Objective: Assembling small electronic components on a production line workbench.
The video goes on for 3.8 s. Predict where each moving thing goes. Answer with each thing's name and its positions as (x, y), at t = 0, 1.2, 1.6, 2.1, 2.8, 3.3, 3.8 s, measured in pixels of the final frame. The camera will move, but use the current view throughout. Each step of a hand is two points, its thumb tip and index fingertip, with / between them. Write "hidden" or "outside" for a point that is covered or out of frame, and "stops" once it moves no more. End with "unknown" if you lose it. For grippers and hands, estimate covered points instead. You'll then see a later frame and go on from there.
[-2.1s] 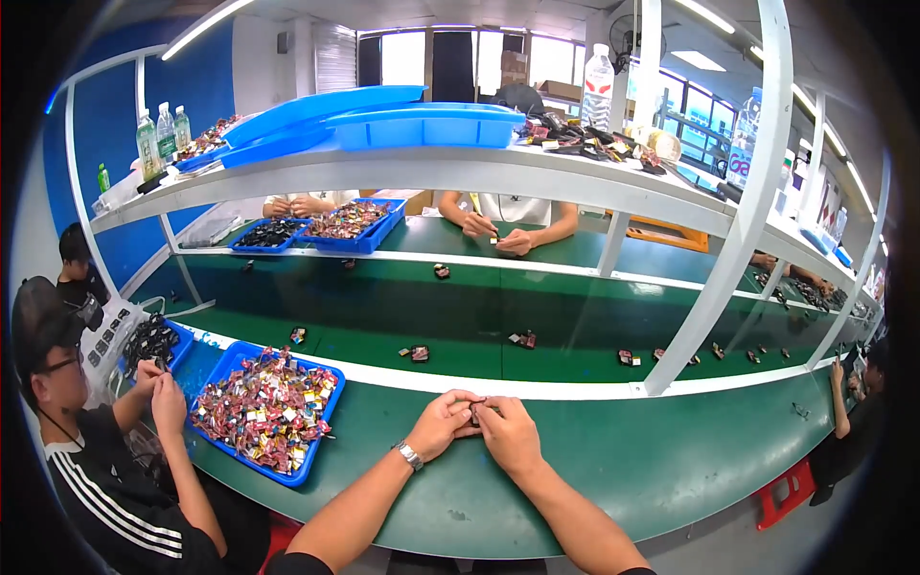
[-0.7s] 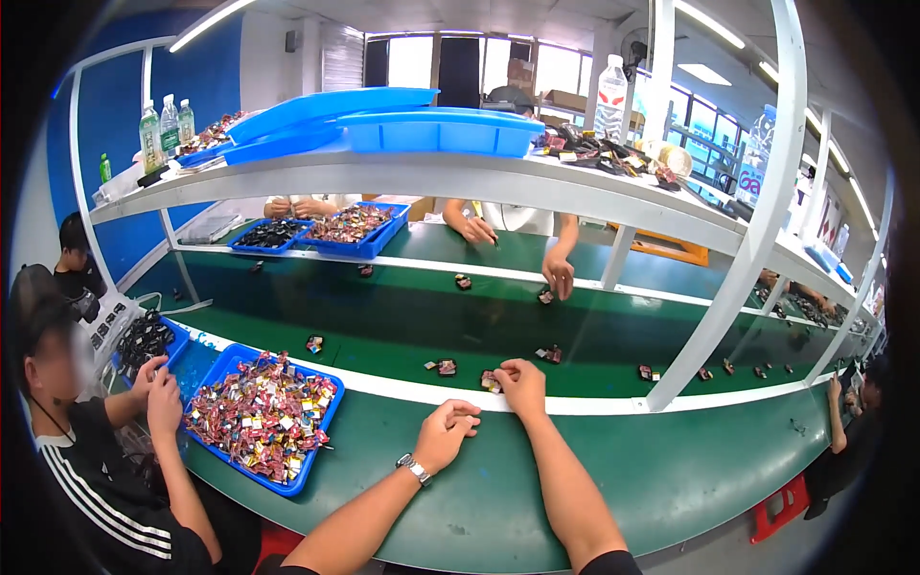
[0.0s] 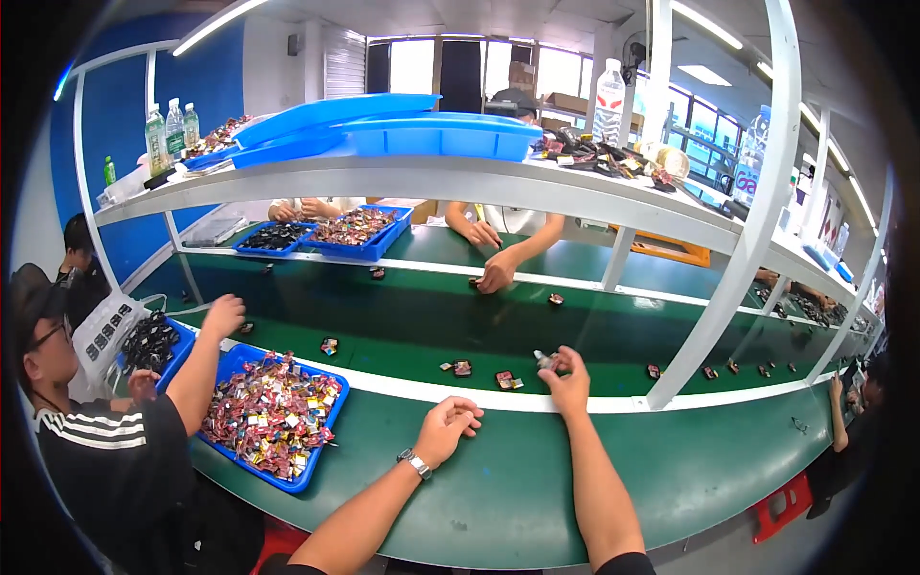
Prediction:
small black electronic module with battery: (555, 364) (494, 437) (498, 437) (505, 436) stops
left hand: (469, 414)/(474, 408) (472, 422)/(482, 414) (472, 434)/(484, 417) (472, 426)/(482, 416) stops
right hand: (541, 375)/(561, 350) (485, 442)/(484, 432) (484, 439)/(483, 433) (482, 438)/(481, 431) (479, 436)/(477, 427) (479, 434)/(478, 424) (483, 429)/(485, 420)

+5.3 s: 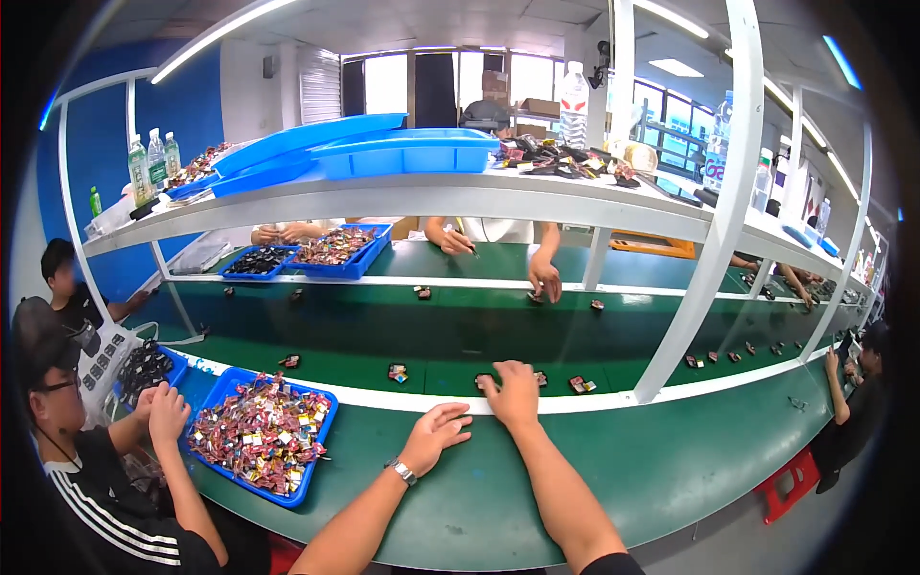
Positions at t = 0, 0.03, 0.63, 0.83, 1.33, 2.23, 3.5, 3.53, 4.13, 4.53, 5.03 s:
small black electronic module with battery: (540, 379) (539, 381) (506, 408) (446, 450) (463, 445) (473, 444) (487, 434) stops
left hand: (459, 423)/(463, 406) (458, 423)/(462, 406) (452, 416)/(460, 411) (454, 419)/(470, 422) (464, 438)/(474, 420) (461, 432)/(471, 421) (458, 430)/(464, 419) stops
right hand: (493, 380)/(501, 367) (500, 375)/(509, 364) (512, 409)/(527, 388) (479, 445)/(477, 415) (477, 442)/(476, 434) (473, 441)/(472, 435) (464, 438)/(461, 430) (463, 438)/(461, 430) (468, 432)/(467, 422) (468, 430)/(468, 423) (470, 438)/(473, 431)

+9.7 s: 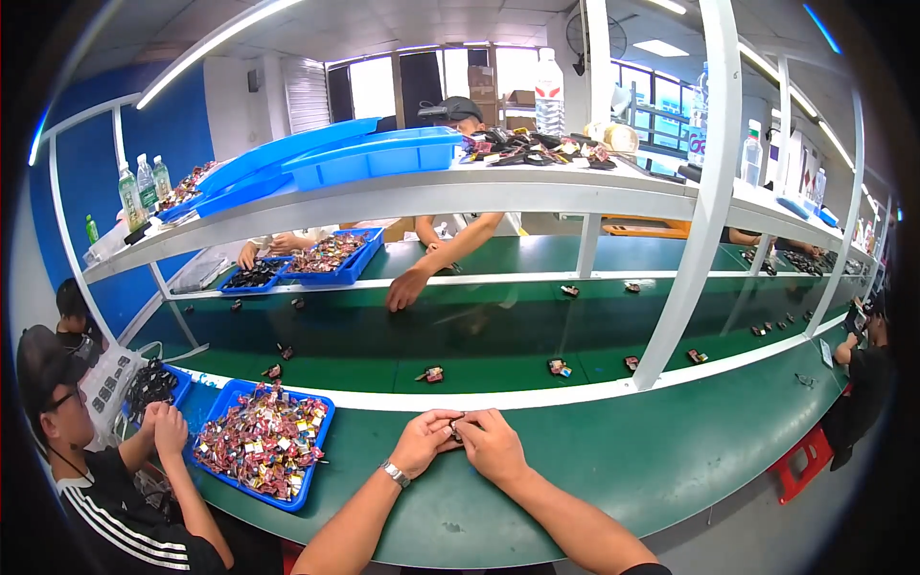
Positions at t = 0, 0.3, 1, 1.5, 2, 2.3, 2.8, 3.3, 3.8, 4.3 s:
small black electronic module with battery: (456, 428) (459, 425) (452, 412) (514, 382) stops
small electronic module with blue tab: (558, 368) (558, 368) (558, 368) (558, 368) (563, 352) (486, 366) (379, 442) (382, 449) (404, 460) (406, 453)
right hand: (462, 433)/(459, 426) (460, 429)/(460, 423) (454, 430)/(455, 415) (521, 367)/(537, 350) (571, 363)/(592, 341) (522, 373)/(539, 345) (474, 434)/(477, 406) (460, 440)/(467, 426) (471, 426)/(472, 415) (471, 423)/(470, 418)

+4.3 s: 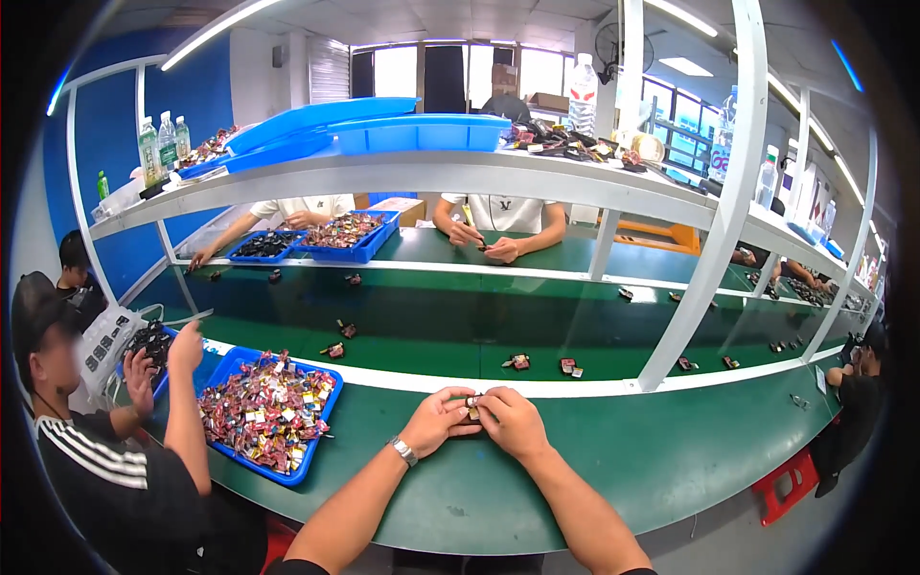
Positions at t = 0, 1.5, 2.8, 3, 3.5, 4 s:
small electronic module with blue tab: (473, 407) (485, 408) (498, 406) (499, 405) stops

